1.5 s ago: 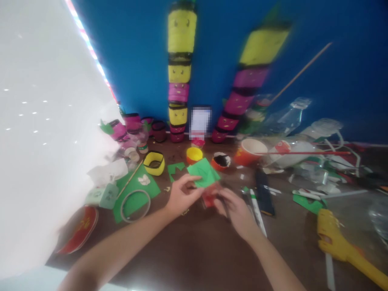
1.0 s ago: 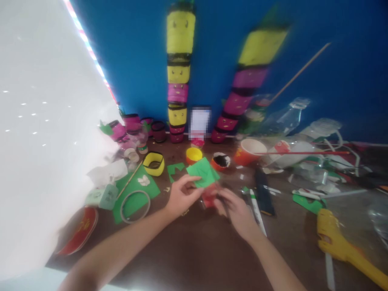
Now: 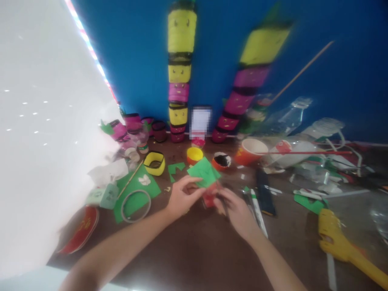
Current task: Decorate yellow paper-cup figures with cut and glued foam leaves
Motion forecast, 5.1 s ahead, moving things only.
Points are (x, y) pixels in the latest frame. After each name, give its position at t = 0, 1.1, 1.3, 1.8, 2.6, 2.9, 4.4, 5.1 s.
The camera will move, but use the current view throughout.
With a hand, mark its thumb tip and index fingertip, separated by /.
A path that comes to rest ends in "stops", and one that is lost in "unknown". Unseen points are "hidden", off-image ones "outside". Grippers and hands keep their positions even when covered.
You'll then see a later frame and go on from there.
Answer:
small green foam piece: (204, 172) (205, 182) (205, 182) (204, 182) (204, 182) (204, 179) (204, 175) (204, 175)
left hand: (206, 189)/(203, 181) (201, 186)/(200, 185) (200, 186)/(200, 186) (200, 186)/(199, 185) (204, 189)/(203, 184) (203, 186)/(199, 176) (196, 177)/(189, 170) (195, 176)/(187, 170)
right hand: (213, 198)/(210, 198) (216, 199)/(215, 204) (216, 200)/(215, 204) (216, 200)/(214, 204) (214, 200)/(215, 206) (214, 200)/(215, 206) (213, 203)/(213, 211) (212, 206)/(213, 213)

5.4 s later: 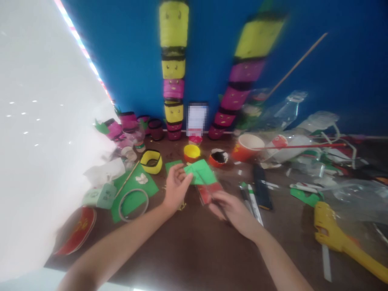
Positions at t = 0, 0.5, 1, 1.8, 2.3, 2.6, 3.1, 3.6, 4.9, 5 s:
small green foam piece: (201, 172) (201, 173) (201, 173) (201, 175) (202, 176) (202, 175) (200, 170) (194, 169) (201, 176) (202, 176)
left hand: (192, 173)/(183, 166) (193, 175)/(191, 184) (193, 175)/(191, 183) (193, 174)/(192, 181) (193, 173)/(191, 182) (192, 173)/(190, 182) (194, 175)/(190, 182) (195, 175)/(190, 183) (197, 182)/(198, 184) (197, 182)/(198, 185)
right hand: (209, 203)/(209, 209) (208, 203)/(209, 207) (209, 205)/(207, 207) (208, 207)/(207, 210) (206, 206)/(208, 210) (206, 206)/(208, 210) (205, 206)/(204, 197) (205, 203)/(202, 195) (213, 203)/(203, 201) (212, 203)/(203, 201)

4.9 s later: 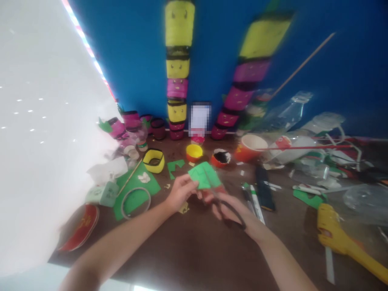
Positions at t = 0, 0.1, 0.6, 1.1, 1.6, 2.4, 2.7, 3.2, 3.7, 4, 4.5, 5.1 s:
left hand: (200, 181)/(201, 183) (200, 182)/(201, 185) (200, 183)/(201, 185) (202, 185)/(201, 189) (201, 183)/(201, 189) (202, 181)/(198, 191) (201, 182)/(198, 191) (202, 183)/(202, 188) (199, 180)/(198, 184) (202, 182)/(201, 185) (204, 184)/(203, 186) (204, 184)/(202, 188)
right hand: (216, 203)/(206, 201) (215, 203)/(205, 201) (222, 203)/(206, 202) (218, 203)/(203, 202) (217, 206)/(205, 206) (213, 205)/(205, 208) (212, 206)/(207, 209) (212, 203)/(207, 206) (213, 203)/(208, 207) (213, 201)/(208, 204) (213, 201)/(208, 204) (212, 205)/(206, 207)

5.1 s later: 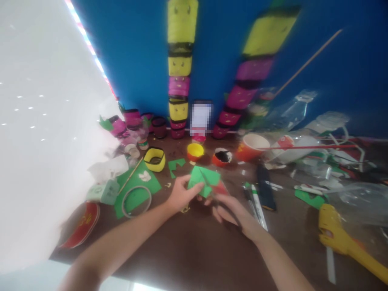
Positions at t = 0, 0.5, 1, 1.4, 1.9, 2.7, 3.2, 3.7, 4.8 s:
left hand: (205, 183)/(203, 187) (205, 183)/(203, 189) (205, 182)/(203, 187) (202, 181)/(202, 182) (202, 181)/(202, 183) (202, 180)/(201, 182) (202, 179)/(201, 183) (199, 178)/(199, 182) (198, 179)/(199, 181)
right hand: (213, 205)/(207, 207) (212, 202)/(207, 206) (207, 202)/(200, 201) (209, 202)/(202, 204) (210, 201)/(203, 204) (207, 200)/(207, 209) (206, 202)/(209, 210) (204, 204)/(205, 205) (208, 205)/(208, 206)

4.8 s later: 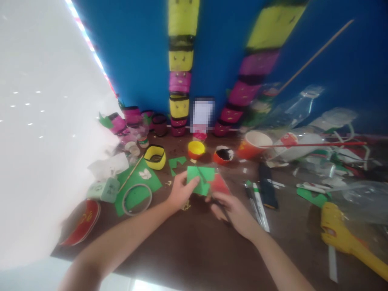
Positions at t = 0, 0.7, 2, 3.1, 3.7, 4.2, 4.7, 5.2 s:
left hand: (199, 177)/(200, 179) (199, 178)/(199, 180) (196, 175)/(198, 181) (204, 178)/(200, 184) (206, 180)/(201, 186) stops
right hand: (209, 203)/(210, 204) (209, 205)/(211, 206) (210, 207)/(215, 209) stops

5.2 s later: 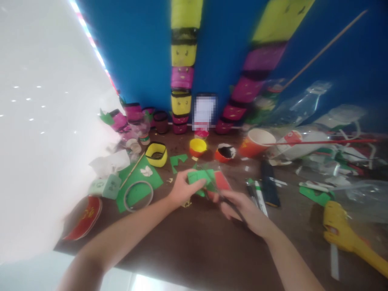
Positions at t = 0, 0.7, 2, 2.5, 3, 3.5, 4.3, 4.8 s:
small green foam piece: (202, 179) (205, 171) (205, 171) (204, 170) (203, 170) (204, 171) (209, 179) (209, 180)
left hand: (207, 179)/(202, 181) (202, 169)/(196, 168) (198, 166)/(198, 164) (198, 166)/(198, 164) (197, 166)/(198, 164) (197, 166)/(199, 164) (205, 173)/(203, 161) (207, 175)/(202, 161)

